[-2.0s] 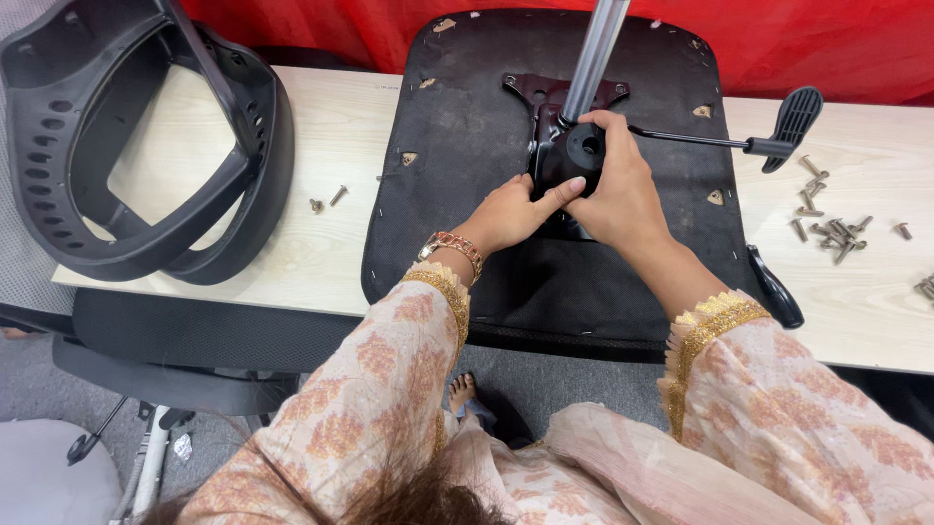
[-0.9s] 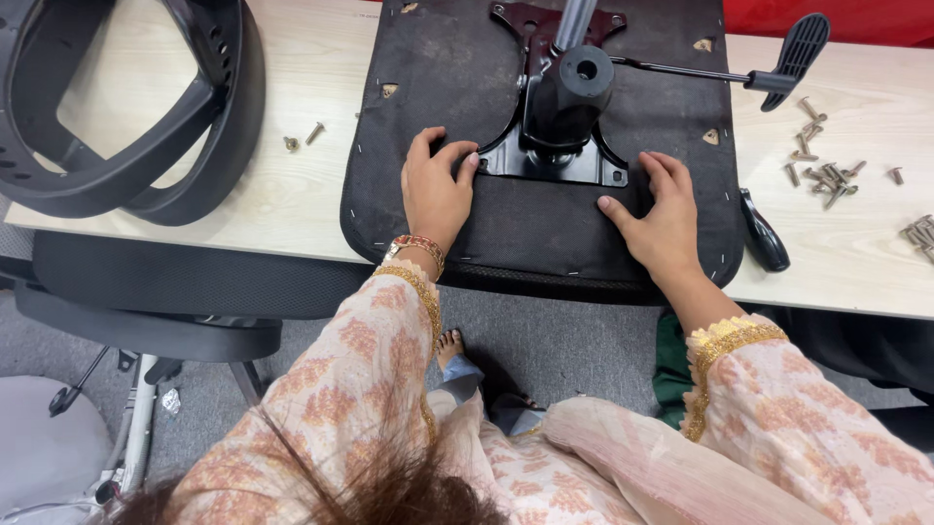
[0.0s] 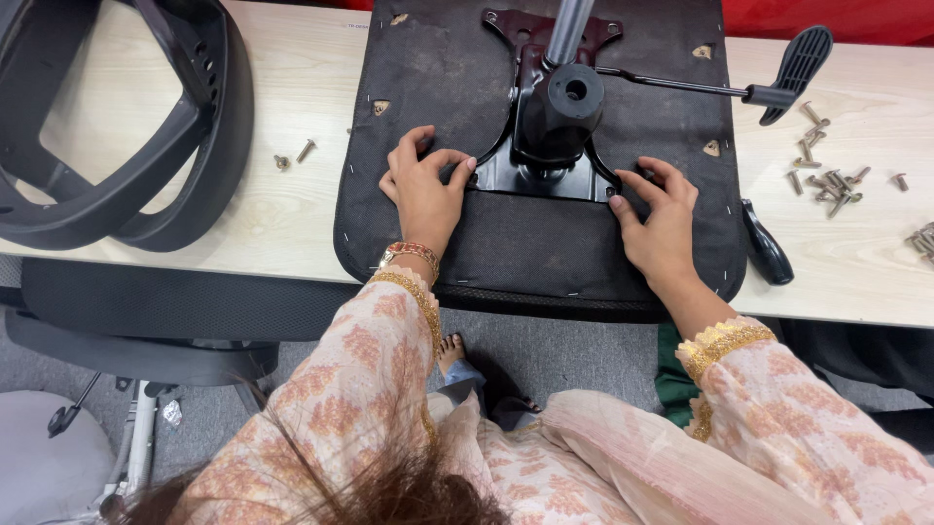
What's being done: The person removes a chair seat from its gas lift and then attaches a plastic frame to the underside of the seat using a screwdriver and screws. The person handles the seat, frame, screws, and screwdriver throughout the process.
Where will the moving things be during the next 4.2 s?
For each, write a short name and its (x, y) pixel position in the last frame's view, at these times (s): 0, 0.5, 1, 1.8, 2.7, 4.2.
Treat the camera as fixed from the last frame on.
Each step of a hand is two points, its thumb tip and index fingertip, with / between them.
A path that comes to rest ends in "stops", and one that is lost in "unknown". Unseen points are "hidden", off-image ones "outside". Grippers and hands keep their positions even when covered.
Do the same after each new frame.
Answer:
gas lift with mounting plate and chair base: (555, 80) (544, 83) (544, 83) (550, 91) (551, 85) (559, 106)
left hand: (476, 164)/(468, 167) (421, 173)/(360, 150) (399, 182)/(344, 206) (498, 160)/(486, 143) (494, 155)/(490, 154) (433, 209)/(351, 186)
right hand: (611, 204)/(617, 176) (642, 204)/(704, 174) (646, 206)/(724, 207) (571, 211)/(613, 150) (567, 216)/(586, 163) (655, 221)/(728, 215)

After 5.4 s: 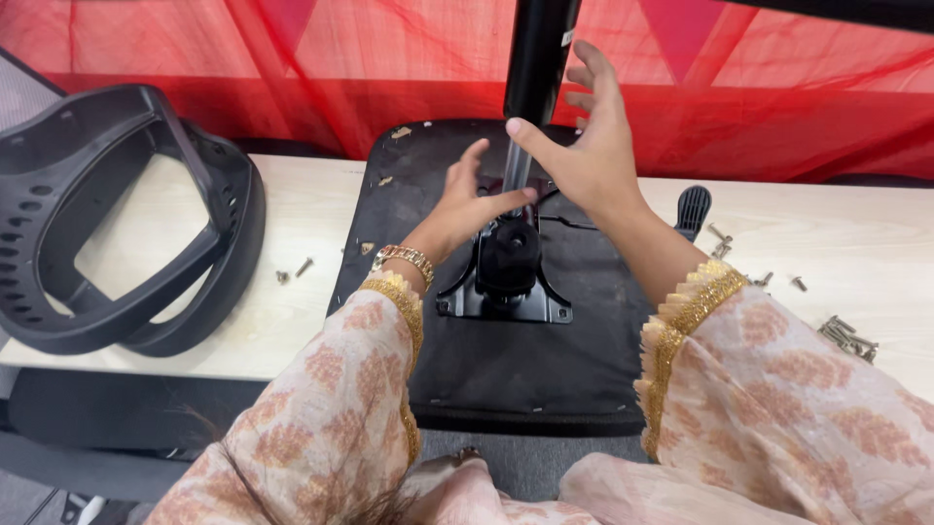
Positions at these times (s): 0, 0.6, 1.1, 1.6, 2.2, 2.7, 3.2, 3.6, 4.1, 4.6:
black chair seat: (504, 277) (504, 277) (504, 277) (504, 277) (504, 277) (504, 277) (504, 277) (504, 277) (458, 263) (489, 248)
gas lift with mounting plate and chair base: (511, 219) (524, 217) (581, 211) (777, 185) (896, 228) (899, 219) (896, 252) stops
left hand: (522, 197)/(481, 147) (555, 169)/(529, 151) (599, 160)/(569, 135) (810, 130)/(782, 100) outside/(933, 156) outside/(924, 134) (825, 191)/(839, 141) (577, 182)/(582, 178) (330, 289)/(278, 289) (308, 272)/(280, 245)
right hand: (519, 128)/(586, 48) (517, 66)/(573, 1) (577, 53)/outside outside outside outside outside (695, 167)/(715, 146) (458, 330)/(473, 281) (494, 292)/(512, 266)

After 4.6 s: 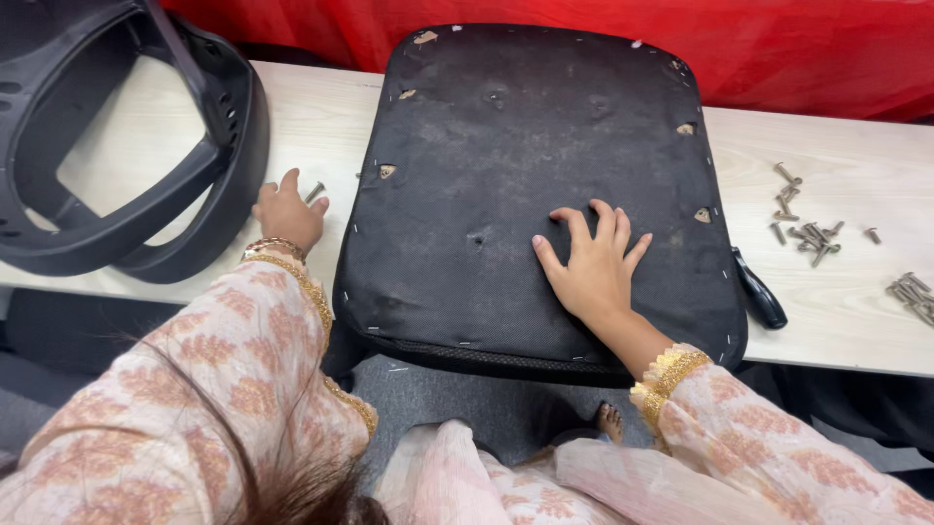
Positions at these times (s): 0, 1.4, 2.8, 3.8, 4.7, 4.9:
black-handled screwdriver: (754, 286) (754, 286) (754, 286) (776, 210) (681, 234) (672, 239)
left hand: (326, 205)/(295, 173) (349, 183)/(345, 172) (758, 286)/(748, 207) (632, 212)/(644, 165) (408, 204)/(348, 150) (401, 226)/(345, 163)
right hand: (536, 243)/(556, 216) (610, 206)/(595, 205) (758, 225)/(758, 194) (644, 264)/(658, 238) (619, 240)/(659, 211) (616, 245)/(650, 211)

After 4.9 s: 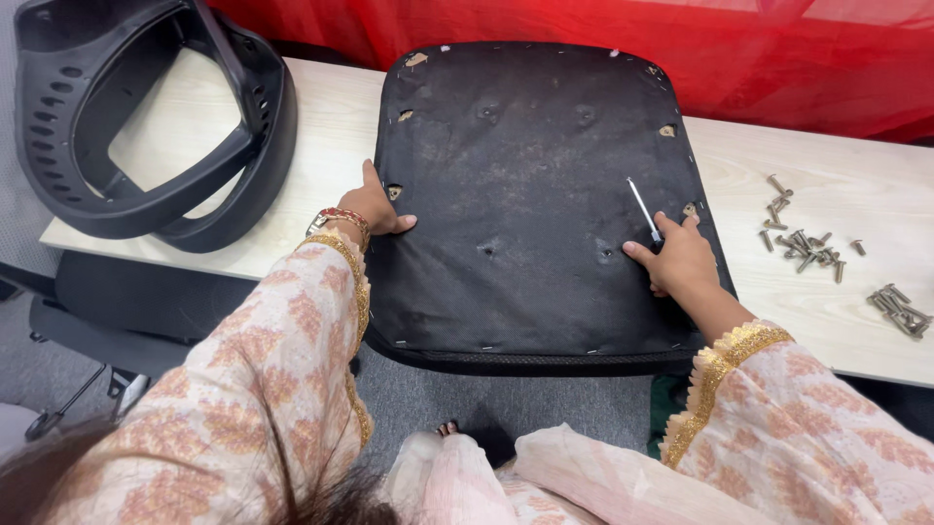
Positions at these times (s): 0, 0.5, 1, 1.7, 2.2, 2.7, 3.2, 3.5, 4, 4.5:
black chair seat: (540, 201) (532, 219) (484, 215) (517, 214) (538, 206) (533, 218) (503, 205) (478, 196) (473, 198) (524, 195)
black-handled screwdriver: (657, 238) (650, 238) (638, 308) (690, 287) (707, 235) (647, 221) (815, 320) (823, 305) (774, 284) (707, 292)
silver screw: hidden hidden (304, 209) (321, 214) (308, 223) (513, 252) (794, 291) (792, 276) hidden hidden
left hand: (412, 223)/(360, 160) (421, 274)/(359, 210) (394, 286)/(417, 220) (333, 226)/(317, 202) (304, 238)/(288, 232) (594, 192)/(599, 187) (686, 283)/(705, 243) (672, 276)/(693, 250) (517, 160)/(524, 137) (456, 230)/(408, 146)
right hand: (624, 248)/(662, 214) (622, 243)/(652, 218) (589, 293)/(669, 287) (657, 274)/(682, 263) (685, 237)/(708, 225) (611, 184)/(605, 189) (796, 291)/(799, 296) (790, 279)/(794, 285) (740, 250)/(744, 265) (653, 276)/(704, 279)

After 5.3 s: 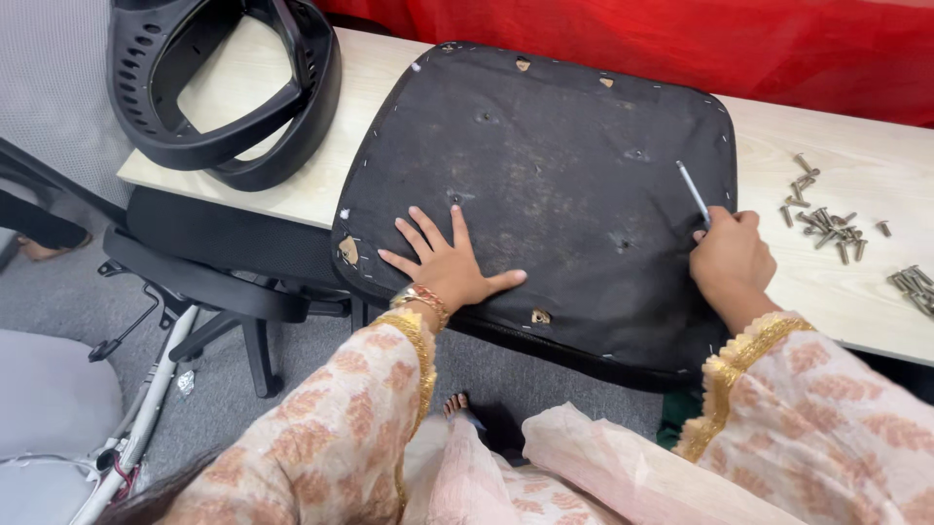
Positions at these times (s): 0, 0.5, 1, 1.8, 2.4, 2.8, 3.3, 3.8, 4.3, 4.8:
black chair seat: (543, 204) (510, 165) (516, 170) (534, 178) stops
black-handled screwdriver: (709, 226) (702, 260) (708, 232) (530, 182) (497, 153) (480, 173) (639, 313) (650, 337) (623, 343) (634, 338)
black plastic armrest frame: (212, 76) (212, 76) (212, 76) (111, 4) outside outside (434, 248) (496, 325) (475, 294) (482, 295)
left hand: (521, 276)/(453, 208) (370, 217)/(287, 214) (371, 227)/(318, 204) (226, 195)/(213, 159) (134, 18)/(119, 26) outside (196, 266)/(295, 249) (375, 240)/(383, 283) (389, 197)/(380, 226) (383, 193)/(345, 185)
right hand: (697, 235)/(711, 214) (656, 245)/(683, 269) (669, 255)/(702, 248) (519, 193)/(522, 193) (461, 152)/(477, 150) (456, 119)/(455, 134) (636, 228)/(631, 247) (604, 312)/(649, 294) (590, 316)/(632, 314) (605, 310)/(650, 309)

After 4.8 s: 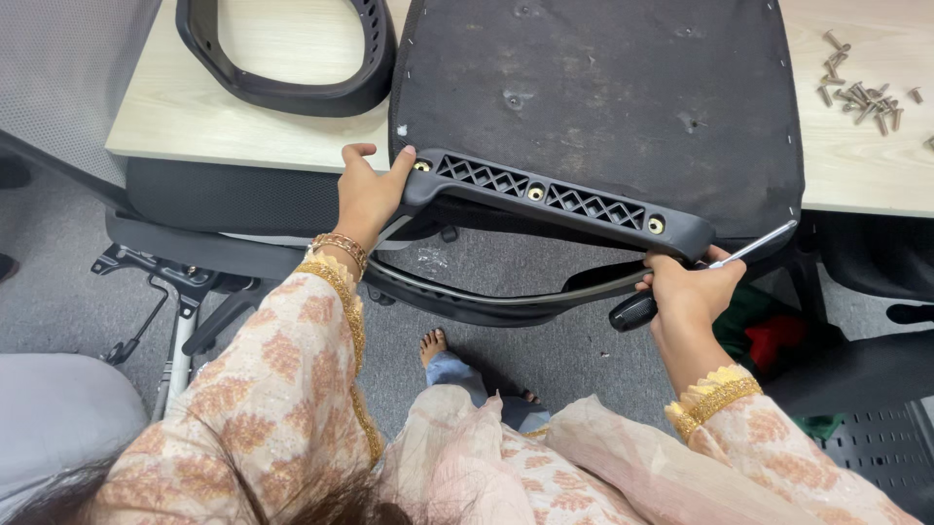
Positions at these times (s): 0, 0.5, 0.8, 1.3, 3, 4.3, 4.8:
black-handled screwdriver: (686, 280) (704, 271) (737, 197) (699, 229) (781, 257) (778, 205) outside
black plastic armrest frame: (533, 245) (537, 249) (539, 245) (525, 241) (639, 136) (646, 87) (912, 65)
right hand: (653, 254)/(701, 249) (659, 251)/(717, 233) (660, 205)/(715, 169) (637, 247)/(678, 223) (736, 229)/(734, 263) (741, 188)/(740, 182) outside

